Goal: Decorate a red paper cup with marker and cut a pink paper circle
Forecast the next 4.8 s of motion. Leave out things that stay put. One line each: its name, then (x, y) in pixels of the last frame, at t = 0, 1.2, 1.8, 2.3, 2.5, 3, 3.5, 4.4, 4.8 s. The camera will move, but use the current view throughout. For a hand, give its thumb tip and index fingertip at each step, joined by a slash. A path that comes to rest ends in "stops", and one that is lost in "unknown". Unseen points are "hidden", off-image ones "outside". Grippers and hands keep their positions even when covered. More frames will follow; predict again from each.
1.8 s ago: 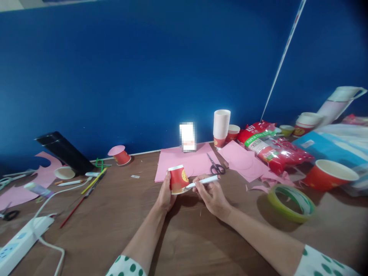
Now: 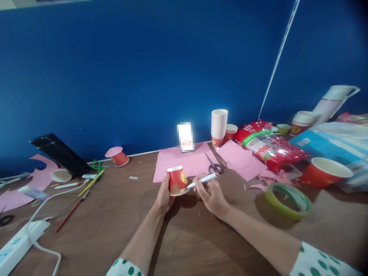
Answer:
white marker pen: (201, 180) (200, 186) (197, 187) stops
left hand: (169, 171)/(181, 170) (167, 171)/(182, 172) (170, 171)/(179, 170) (172, 172)/(180, 171) (177, 175)/(180, 170) (174, 175)/(179, 171) (174, 176)/(180, 172) (172, 175)/(178, 172) (171, 174)/(178, 173)
right hand: (196, 180)/(196, 188) (191, 186)/(187, 183) (191, 191)/(186, 183) (192, 189)/(186, 180) (192, 189)/(186, 178) (195, 188)/(189, 181) (193, 193)/(189, 187) (193, 193)/(187, 184) (194, 190)/(189, 186)

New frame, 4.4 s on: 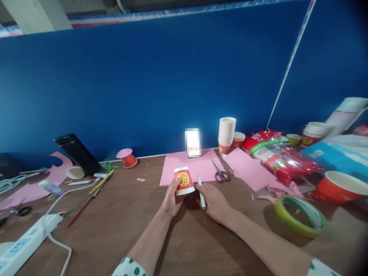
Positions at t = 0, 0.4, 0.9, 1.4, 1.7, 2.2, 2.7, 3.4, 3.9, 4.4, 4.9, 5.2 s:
white marker pen: (201, 192) (203, 193) (210, 193) (215, 192) (213, 191) (213, 193) (214, 193) (210, 193) stops
right hand: (199, 199)/(193, 189) (200, 196)/(195, 192) (205, 188)/(198, 186) (208, 190)/(201, 186) (206, 190)/(203, 191) (206, 192)/(203, 194) (206, 192)/(203, 195) (204, 191)/(202, 198) stops

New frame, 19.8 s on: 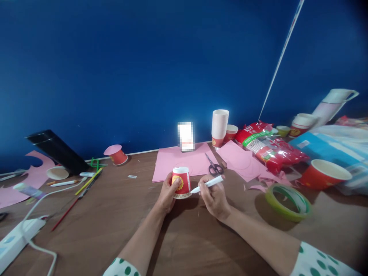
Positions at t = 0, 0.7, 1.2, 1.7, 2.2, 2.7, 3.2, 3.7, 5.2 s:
white marker pen: (208, 184) (209, 186) (207, 187) (204, 192) (197, 195) (197, 195) (197, 195) (197, 193) (203, 195)
left hand: (180, 178)/(182, 172) (174, 174)/(182, 175) (173, 173)/(184, 176) (170, 170)/(182, 174) (172, 173)/(181, 174) stops
right hand: (201, 183)/(201, 190) (201, 184)/(200, 191) (200, 185)/(198, 191) (197, 191)/(191, 188) (193, 193)/(184, 186) (192, 193)/(185, 187) (192, 193)/(184, 187) (192, 192)/(185, 186) (197, 194)/(189, 189)

